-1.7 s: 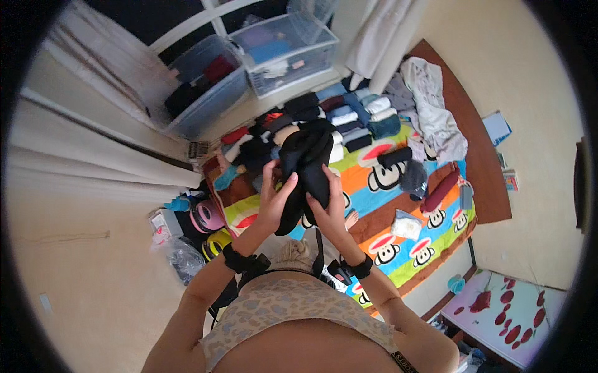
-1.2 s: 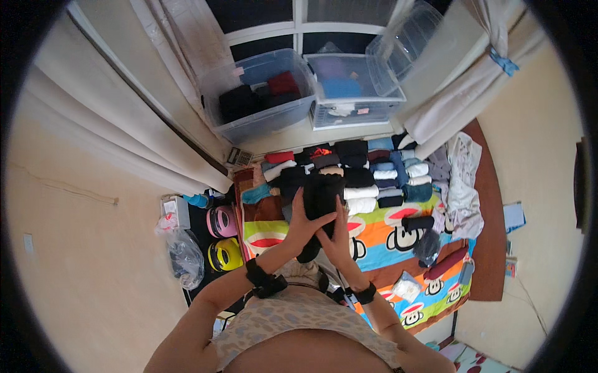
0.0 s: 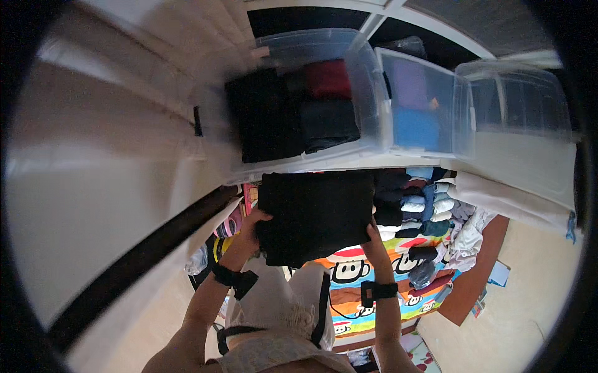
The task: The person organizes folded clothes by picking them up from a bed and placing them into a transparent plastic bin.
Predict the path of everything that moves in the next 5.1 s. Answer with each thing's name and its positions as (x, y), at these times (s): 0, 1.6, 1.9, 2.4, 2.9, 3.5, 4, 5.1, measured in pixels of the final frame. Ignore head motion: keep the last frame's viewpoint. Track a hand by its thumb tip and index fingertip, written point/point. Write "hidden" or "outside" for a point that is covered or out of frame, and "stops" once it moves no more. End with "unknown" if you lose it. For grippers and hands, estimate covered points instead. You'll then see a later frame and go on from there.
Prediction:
folded black garment: (315, 214) (291, 83) (303, 83) (280, 89) (291, 84) (281, 92) stops
left hand: (275, 229)/(269, 208) (270, 93)/(258, 92) (292, 85)/(282, 87) (278, 95)/(267, 92) (282, 90)/(271, 90) (269, 89)/(257, 79) (256, 99)/(248, 86) (261, 94)/(256, 79)
right hand: (368, 225)/(364, 209) (301, 73)/(321, 62) (305, 71)/(322, 62) (285, 78)/(299, 66) (295, 73)/(309, 59) (274, 83)/(277, 66) (269, 107)/(271, 88) (269, 92)/(275, 74)

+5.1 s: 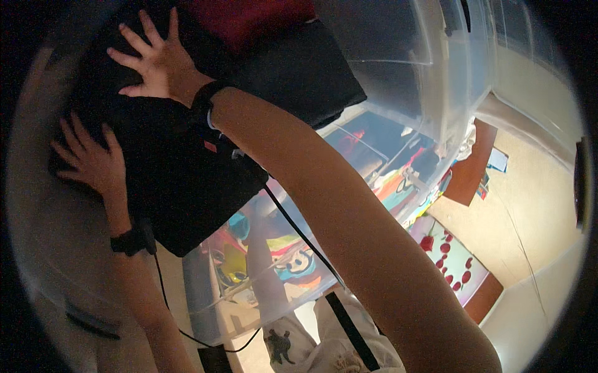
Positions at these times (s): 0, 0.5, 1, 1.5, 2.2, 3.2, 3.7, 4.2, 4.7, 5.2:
rolled white garment: hidden hidden (351, 203) (351, 203) (348, 197) (443, 296) (250, 331) (136, 229) (133, 232) (152, 226)
left hand: (108, 120)/(77, 109) (131, 64)/(117, 43) (108, 96)/(104, 71) (275, 177)/(313, 148) (206, 164)/(245, 100) (407, 295)/(392, 256) (199, 272)/(208, 200) (121, 232)/(126, 207) (124, 240)/(127, 215) (134, 219)/(119, 204)
right hand: (122, 96)/(109, 56) (115, 82)/(102, 56) (504, 173)/(505, 154) (322, 234)/(323, 232) (323, 197)/(335, 203) (382, 299)/(397, 263) (262, 314)/(264, 224) (156, 233)/(135, 181) (154, 249)/(134, 198) (154, 257)/(140, 209)

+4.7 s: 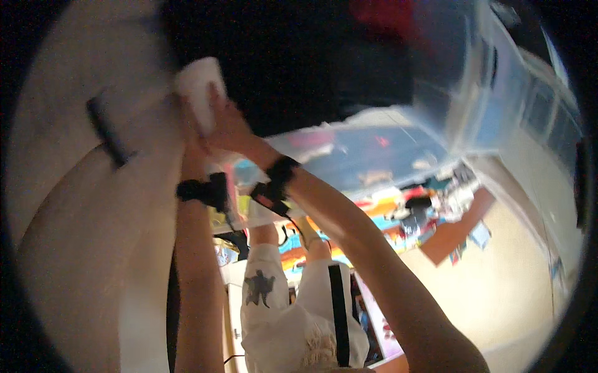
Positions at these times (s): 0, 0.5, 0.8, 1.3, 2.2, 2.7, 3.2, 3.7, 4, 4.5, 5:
rolled white garment: (206, 101) (204, 115) (181, 98) (241, 112) (210, 104) stops
left hand: (191, 102)/(198, 91) (197, 101)/(189, 83) (194, 95)/(187, 71) (308, 183)/(314, 161) (302, 196)/(309, 180) (304, 164)/(309, 147) (294, 160)/(307, 139) (291, 223)/(289, 209) (316, 285)/(315, 276) (236, 298)/(229, 294) (230, 191)/(215, 173)
right hand: (195, 135)/(213, 83) (188, 144)/(209, 96) (230, 131)/(231, 103) (365, 208)/(365, 206) (313, 177)/(312, 179) (302, 172)/(302, 173) (301, 189)/(301, 185) (317, 257)/(316, 256) (319, 277)/(318, 275) (335, 264)/(335, 261) (353, 291)/(353, 288)

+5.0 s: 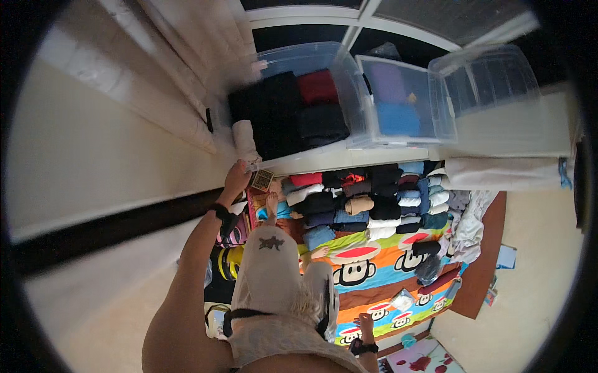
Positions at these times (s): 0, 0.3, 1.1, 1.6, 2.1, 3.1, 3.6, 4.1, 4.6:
rolled white garment: (246, 142) (219, 143) (244, 152) (283, 148) (368, 254) (353, 270) (377, 269) (378, 267) (340, 242)
left hand: (249, 173)/(244, 164) (222, 153)/(214, 143) (246, 148)/(232, 147) (284, 157)/(266, 133) (353, 269)/(350, 247) (351, 274)/(350, 254) (364, 278)/(371, 258) (368, 274)/(374, 261) (328, 247)/(333, 236)
right hand: (359, 315)/(360, 314) (357, 312)/(358, 310) (330, 303)/(332, 300) (336, 226)/(344, 216) (374, 263)/(374, 260) (357, 271)/(356, 270) (383, 273)/(383, 265) (372, 281)/(373, 261) (365, 245)/(367, 241)

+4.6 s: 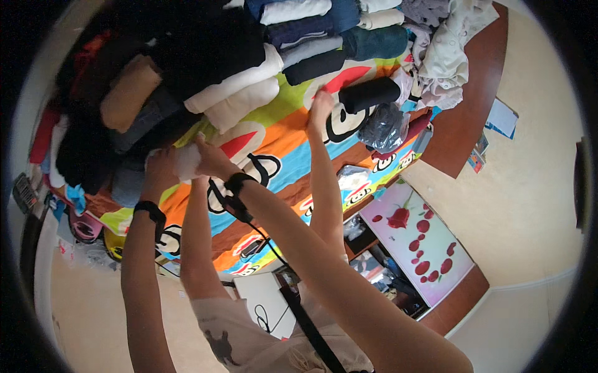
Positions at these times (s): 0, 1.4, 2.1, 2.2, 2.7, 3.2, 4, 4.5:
rolled white garment: (183, 162) (197, 149) stops
folded dark teal fleece: (375, 43) (382, 39) (391, 42) (393, 43) (424, 122) (401, 315) hidden outside
left hand: (177, 173)/(175, 148) (275, 131)/(272, 125) (378, 51)/(373, 27) (377, 52)/(372, 27) (401, 139)/(384, 122) (287, 321)/(271, 293) unknown
right hand: (251, 125)/(253, 114) (321, 97)/(321, 96) (392, 52)/(378, 51) (393, 51)/(378, 49) (406, 144)/(385, 139) (422, 319)/(391, 276) unknown

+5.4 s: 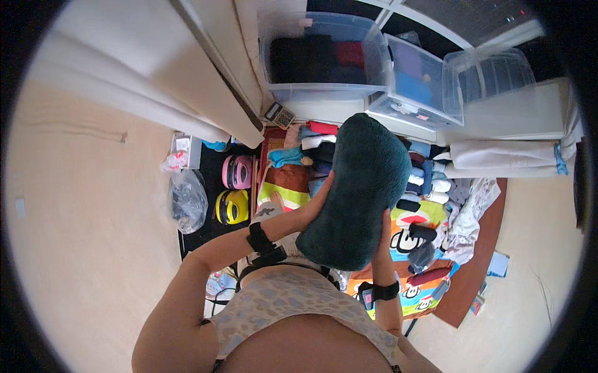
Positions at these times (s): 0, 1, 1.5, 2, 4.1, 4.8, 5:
folded dark teal fleece: (358, 193) (304, 57) (285, 66) (284, 67) (292, 57) (292, 57) hidden
left hand: (332, 171)/(351, 189) (292, 66)/(296, 76) (281, 80)/(278, 80) (291, 67)/(287, 56) (336, 196)/(339, 188) (404, 230)/(407, 220) (401, 230)/(399, 220)
right hand: (387, 210)/(378, 201) (311, 59)/(325, 57) (283, 78)/(297, 68) (273, 94)/(286, 79) (302, 299)/(300, 297) (396, 309)/(389, 305) (409, 287)/(403, 288)

